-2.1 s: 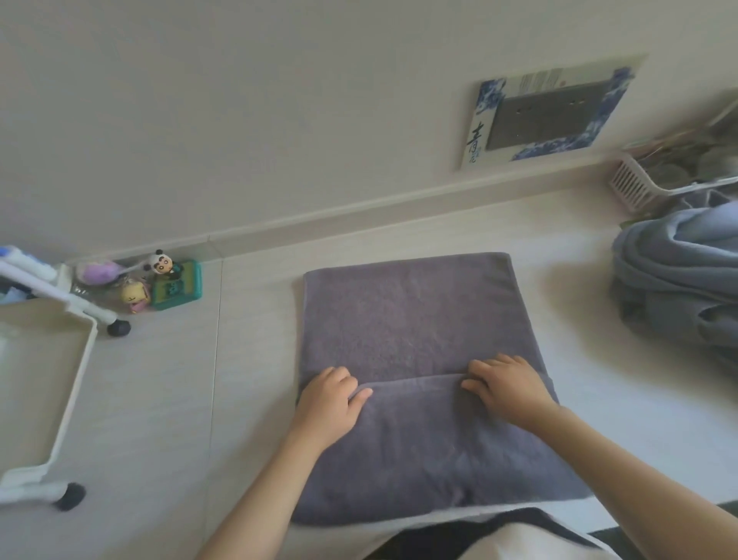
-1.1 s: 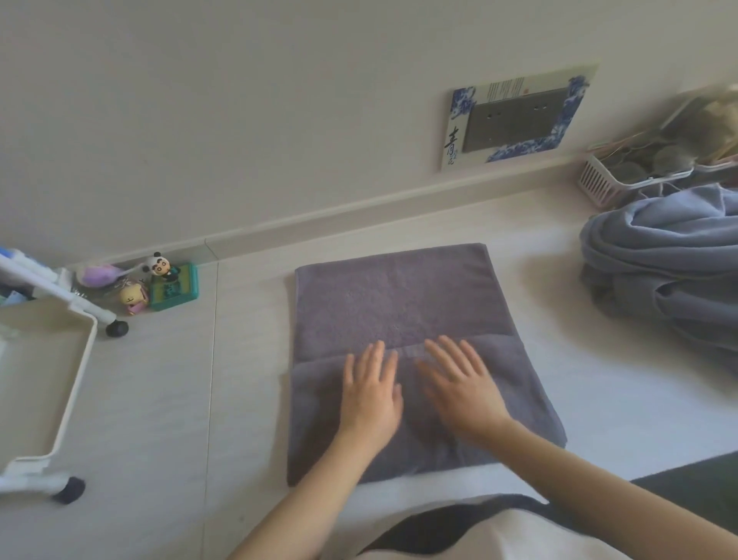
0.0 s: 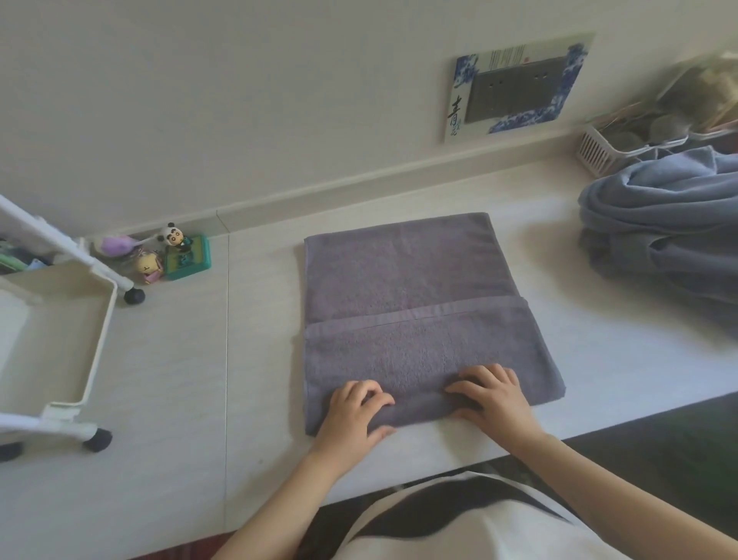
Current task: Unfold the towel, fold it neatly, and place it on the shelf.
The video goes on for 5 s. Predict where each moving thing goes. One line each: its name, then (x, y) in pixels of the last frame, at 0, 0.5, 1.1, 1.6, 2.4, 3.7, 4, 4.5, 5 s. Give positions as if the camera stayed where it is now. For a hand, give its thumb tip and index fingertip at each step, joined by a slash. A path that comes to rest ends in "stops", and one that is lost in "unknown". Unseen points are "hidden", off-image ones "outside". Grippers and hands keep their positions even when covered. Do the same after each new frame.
gray-purple towel: (417, 321) (417, 324) (408, 331) (403, 327) (409, 324) (436, 307) (461, 304) (466, 297) (475, 302)
left hand: (395, 425)/(391, 405) (390, 396)/(382, 395) (360, 300)/(354, 307) (354, 285)/(342, 289) (349, 309)/(334, 293) (399, 252)/(372, 252) (478, 244)/(445, 246) (526, 279)/(505, 275) (469, 281)/(453, 260)
right hand: (452, 405)/(448, 391) (447, 381)/(450, 384) (411, 278)/(435, 288) (414, 274)/(426, 269) (446, 277)/(453, 254) (476, 281)/(470, 271) (517, 277)/(501, 285) (532, 277)/(508, 290) (514, 305)/(512, 298)

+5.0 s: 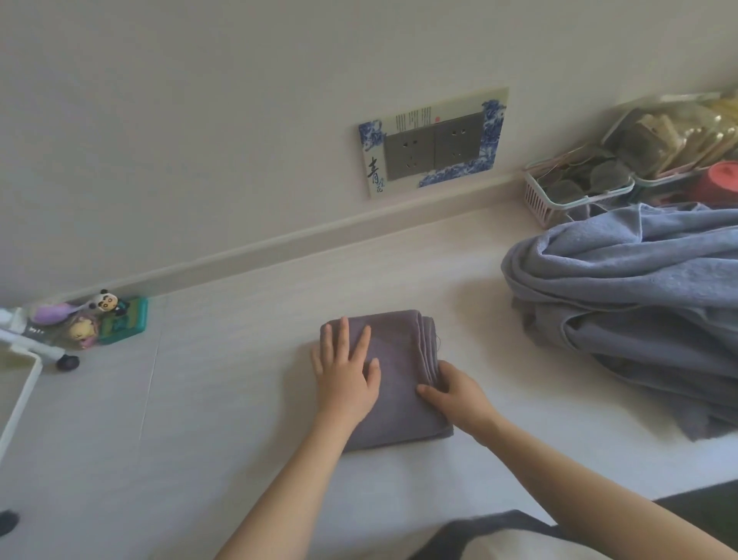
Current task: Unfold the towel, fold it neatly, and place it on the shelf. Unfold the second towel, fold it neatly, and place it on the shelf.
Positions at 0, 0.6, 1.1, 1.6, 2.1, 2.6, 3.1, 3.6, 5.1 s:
gray-purple towel: (385, 379) (382, 382) (382, 383) (256, 419) (58, 410) outside outside (4, 415) outside
left hand: (372, 359)/(366, 330) (376, 365)/(361, 336) (347, 387)/(323, 377) (206, 435)/(222, 434) outside/(11, 448) outside outside outside (327, 338)/(336, 332)
right hand: (419, 386)/(422, 376) (401, 370)/(410, 331) (402, 382)/(432, 358) (258, 416)/(281, 407) (38, 399)/(74, 381) outside outside outside (394, 339)/(387, 327)

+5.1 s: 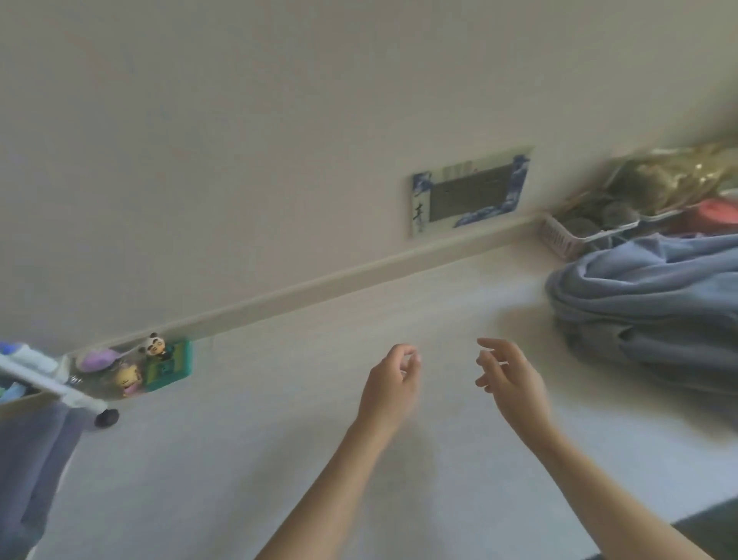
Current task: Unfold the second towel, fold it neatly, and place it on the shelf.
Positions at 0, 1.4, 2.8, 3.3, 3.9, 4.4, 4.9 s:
gray-purple towel: (652, 283) outside (313, 452) (305, 449) (365, 459) (379, 462) (368, 474)
left hand: (425, 356)/(428, 352) (675, 255)/(667, 259) (323, 464)/(318, 481) (285, 406)/(279, 388) (260, 421)/(249, 433) (326, 437)/(318, 417) (327, 461)/(295, 457)
right hand: (492, 354)/(483, 343) outside/(730, 259) (364, 440)/(388, 439) (306, 404)/(311, 366) (439, 349)/(446, 349) (365, 409)/(363, 380) (329, 425)/(367, 461)

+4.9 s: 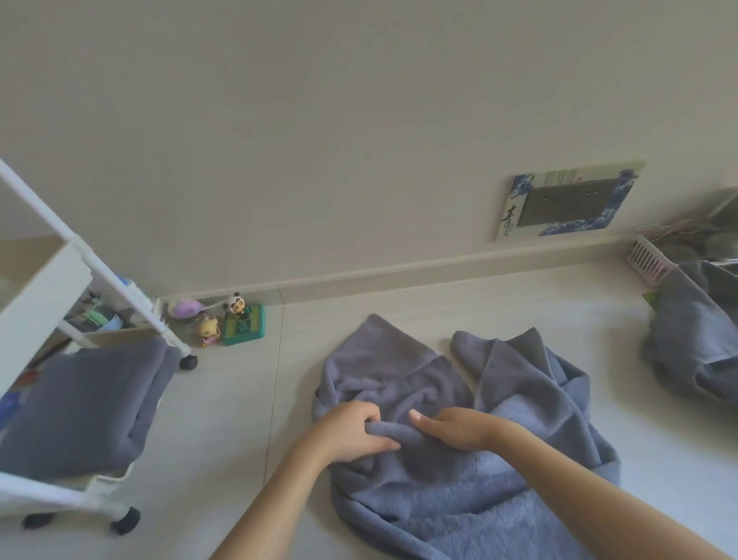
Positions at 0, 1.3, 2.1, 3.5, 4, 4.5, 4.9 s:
gray-purple towel: (461, 456) (466, 460) (491, 438) (383, 414) (365, 418) (377, 437) (387, 446)
left hand: (397, 441)/(368, 432) (401, 413)/(390, 430) (381, 347)/(363, 370) (279, 368)/(274, 354) (258, 398)/(256, 384) (269, 472)/(253, 459) (327, 490)/(312, 455)
right hand: (406, 406)/(437, 449) (403, 436)/(399, 422) (531, 289)/(522, 314) (362, 351)/(369, 350) (354, 386)/(362, 378) (386, 493)/(388, 438) (404, 481)/(414, 447)

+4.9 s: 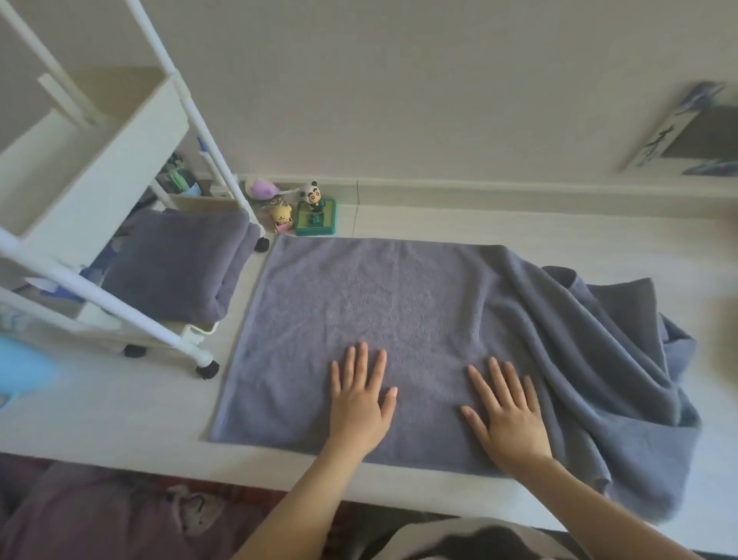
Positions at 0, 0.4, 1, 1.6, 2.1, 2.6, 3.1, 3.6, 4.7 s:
gray-purple towel: (455, 364) (449, 360) (464, 363) (491, 356) (509, 358) (568, 326) (644, 336) (721, 332) outside
left hand: (392, 388)/(377, 355) (448, 394)/(432, 358) (500, 363)/(478, 335) (535, 332)/(504, 305) (595, 321)/(562, 290) (607, 314)/(556, 296) (680, 340)/(628, 312) outside outside
right hand: (470, 398)/(481, 371) (493, 397)/(498, 373) (584, 373)/(579, 348) (642, 298)/(627, 284) (665, 281)/(671, 290) outside outside outside outside

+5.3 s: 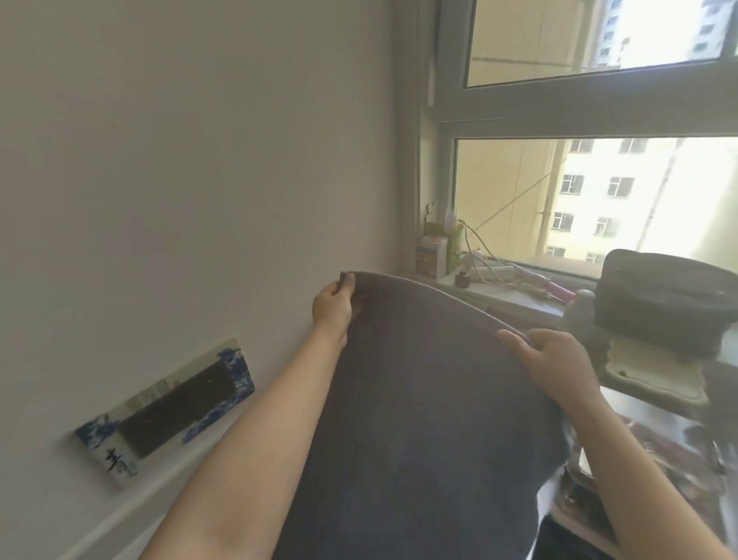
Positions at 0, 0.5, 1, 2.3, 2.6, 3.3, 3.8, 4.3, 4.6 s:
gray-purple towel: (421, 433) outside outside outside outside outside outside outside outside
left hand: (353, 278)/(362, 284) (224, 364)/(243, 372) outside unknown
right hand: (499, 327)/(523, 364) (344, 413)/(365, 443) unknown

